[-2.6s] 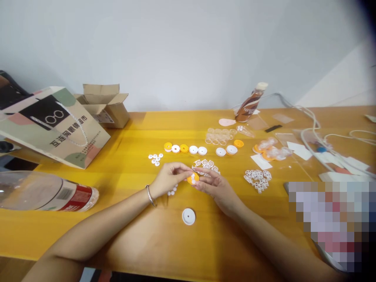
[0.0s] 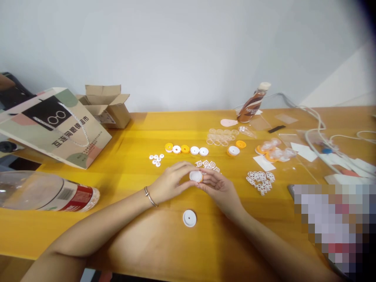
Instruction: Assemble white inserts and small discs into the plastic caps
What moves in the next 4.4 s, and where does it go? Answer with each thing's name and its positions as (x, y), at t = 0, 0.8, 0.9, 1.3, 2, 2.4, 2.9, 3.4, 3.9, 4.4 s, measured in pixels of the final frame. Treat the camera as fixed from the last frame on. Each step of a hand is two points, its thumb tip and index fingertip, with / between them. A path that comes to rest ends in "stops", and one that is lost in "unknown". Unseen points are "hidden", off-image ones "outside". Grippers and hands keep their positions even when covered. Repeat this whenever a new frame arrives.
orange plastic disc: (197, 180) (196, 182) (196, 182) (196, 181) (196, 184) (195, 186) (193, 189) (193, 190) (195, 185) (196, 181)
white plastic cap: (196, 176) (195, 179) (195, 179) (195, 177) (195, 179) (194, 181) (193, 184) (192, 185) (193, 185) (177, 183)
left hand: (197, 183)/(203, 171) (196, 185)/(201, 173) (196, 185)/(201, 174) (195, 180)/(198, 175) (195, 182)/(200, 172) (195, 187)/(199, 176) (192, 186)/(199, 181) (191, 189)/(200, 183) (191, 189)/(202, 181) (178, 187)/(188, 176)
right hand: (199, 184)/(199, 171) (199, 185)/(197, 174) (199, 186)/(197, 173) (199, 185)/(194, 175) (197, 189)/(192, 175) (195, 191)/(190, 175) (196, 192)/(189, 182) (196, 192)/(189, 183) (195, 193)/(190, 178) (198, 190)/(195, 176)

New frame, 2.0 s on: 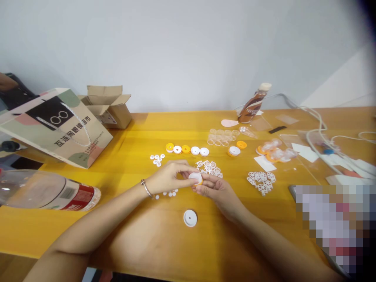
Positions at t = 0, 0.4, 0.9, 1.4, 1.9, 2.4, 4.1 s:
white plastic cap: (196, 179) (194, 181) (193, 184) (193, 185) (194, 185) (178, 183) (188, 201)
left hand: (196, 182)/(201, 172) (196, 187)/(200, 176) (193, 186)/(200, 181) (192, 189)/(201, 183) (192, 188)/(203, 181) (179, 186)/(189, 175) (189, 187)/(193, 186)
right hand: (198, 189)/(192, 174) (196, 190)/(191, 175) (196, 192)/(190, 182) (197, 192)/(190, 183) (196, 193)/(191, 178) (199, 190)/(196, 176) (196, 189)/(203, 188)

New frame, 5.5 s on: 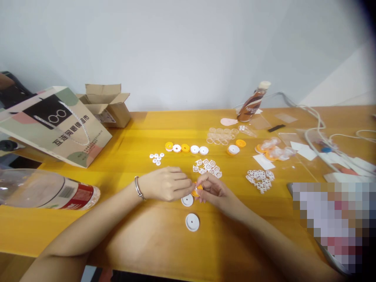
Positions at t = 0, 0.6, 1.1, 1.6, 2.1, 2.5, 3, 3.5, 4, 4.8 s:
orange plastic disc: (197, 190) (197, 192) (198, 194) (199, 189) (198, 188) (198, 188) (196, 186) (198, 178) stops
left hand: (185, 191)/(192, 189) (186, 192)/(194, 190) (185, 196)/(192, 193) (183, 190)/(192, 187) (198, 183)/(199, 181) (198, 181)/(197, 181) (196, 182)/(195, 181) (190, 169)/(192, 167) (196, 180)/(197, 178) (198, 180)/(196, 180)
right hand: (198, 190)/(200, 188) (200, 193)/(200, 191) (201, 197)/(202, 194) (201, 191)/(202, 186) (201, 191)/(202, 185) (200, 190)/(201, 188) (199, 189)/(198, 181) (200, 185)/(199, 172) (200, 182)/(203, 173) (201, 179)/(207, 180)

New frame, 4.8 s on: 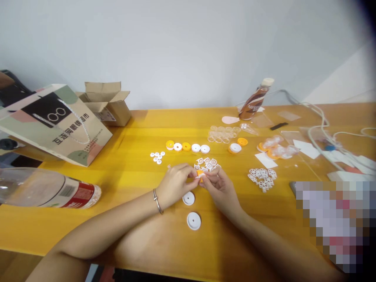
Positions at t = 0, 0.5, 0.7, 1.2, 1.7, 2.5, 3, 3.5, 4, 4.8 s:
orange plastic disc: (200, 176) (202, 175) (202, 175) (202, 175) (202, 171) (202, 174) (203, 177) (201, 182) (199, 186) hidden
white plastic cap: (189, 198) (189, 198) (189, 198) (189, 198) (189, 198) (192, 167) (197, 176) (196, 183) (195, 186) (193, 193)
left hand: (199, 178)/(197, 179) (199, 176)/(198, 178) (199, 175)/(198, 178) (198, 175)/(195, 176) (192, 191)/(193, 184) (189, 172)/(197, 162) (192, 180)/(205, 172) (188, 183)/(206, 183) (189, 186)/(204, 185) (187, 191)/(203, 193)
right hand: (202, 178)/(209, 179) (204, 176)/(212, 177) (204, 175)/(212, 176) (205, 177)/(213, 178) (207, 173)/(211, 170) (203, 180)/(207, 172) (202, 183)/(206, 174) (198, 191)/(202, 177) (197, 193)/(201, 183) (198, 198)/(196, 190)

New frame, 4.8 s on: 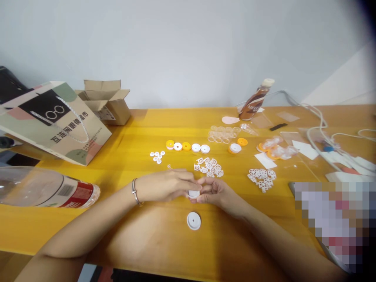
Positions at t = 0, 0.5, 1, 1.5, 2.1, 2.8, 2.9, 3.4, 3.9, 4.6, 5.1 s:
white plastic frame insert: hidden hidden hidden (245, 174) (228, 164) (202, 179) (201, 179) (201, 180) (202, 180) (199, 177) (199, 180)
small white square insert: hidden hidden hidden hidden hidden (187, 174) (187, 173) (188, 171) (188, 166) (195, 174) (197, 176)
left hand: (188, 191)/(203, 193) (193, 197)/(198, 193) (195, 202)/(197, 199) (194, 175)/(201, 169) (187, 172)/(193, 172) (188, 175)/(191, 172) (187, 175)/(194, 170) (186, 171)/(195, 169) (187, 168)/(193, 166) (197, 178)/(204, 173) (198, 180)/(205, 175)
right hand: (199, 198)/(196, 190) (213, 185)/(214, 181) (253, 178)/(259, 178) (251, 175)/(253, 179) (230, 167)/(233, 172) (202, 177)/(205, 177) (202, 177)/(206, 177) (202, 177)/(206, 179) (202, 177)/(207, 178) (203, 178)/(197, 178) (202, 181)/(197, 183)

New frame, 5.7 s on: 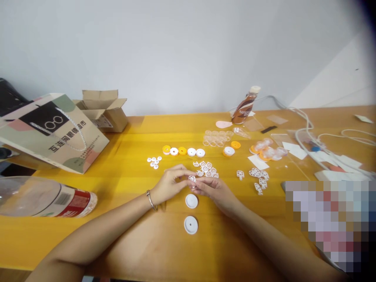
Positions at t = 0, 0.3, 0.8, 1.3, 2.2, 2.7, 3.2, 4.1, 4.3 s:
small white square insert: hidden hidden hidden hidden (185, 170) (194, 174) stops
left hand: (193, 182)/(198, 174) (192, 179)/(197, 174) (190, 178)/(195, 178) (190, 171)/(201, 163) (185, 172)/(184, 170) (195, 177)/(197, 171) (193, 176)/(197, 173) (194, 177)/(197, 172) (196, 178)/(197, 173)
right hand: (197, 183)/(192, 183) (196, 183)/(191, 185) (198, 181)/(195, 184) (197, 189)/(196, 187) (197, 182)/(195, 182) (199, 179)/(195, 171) (199, 179)/(195, 173) stops

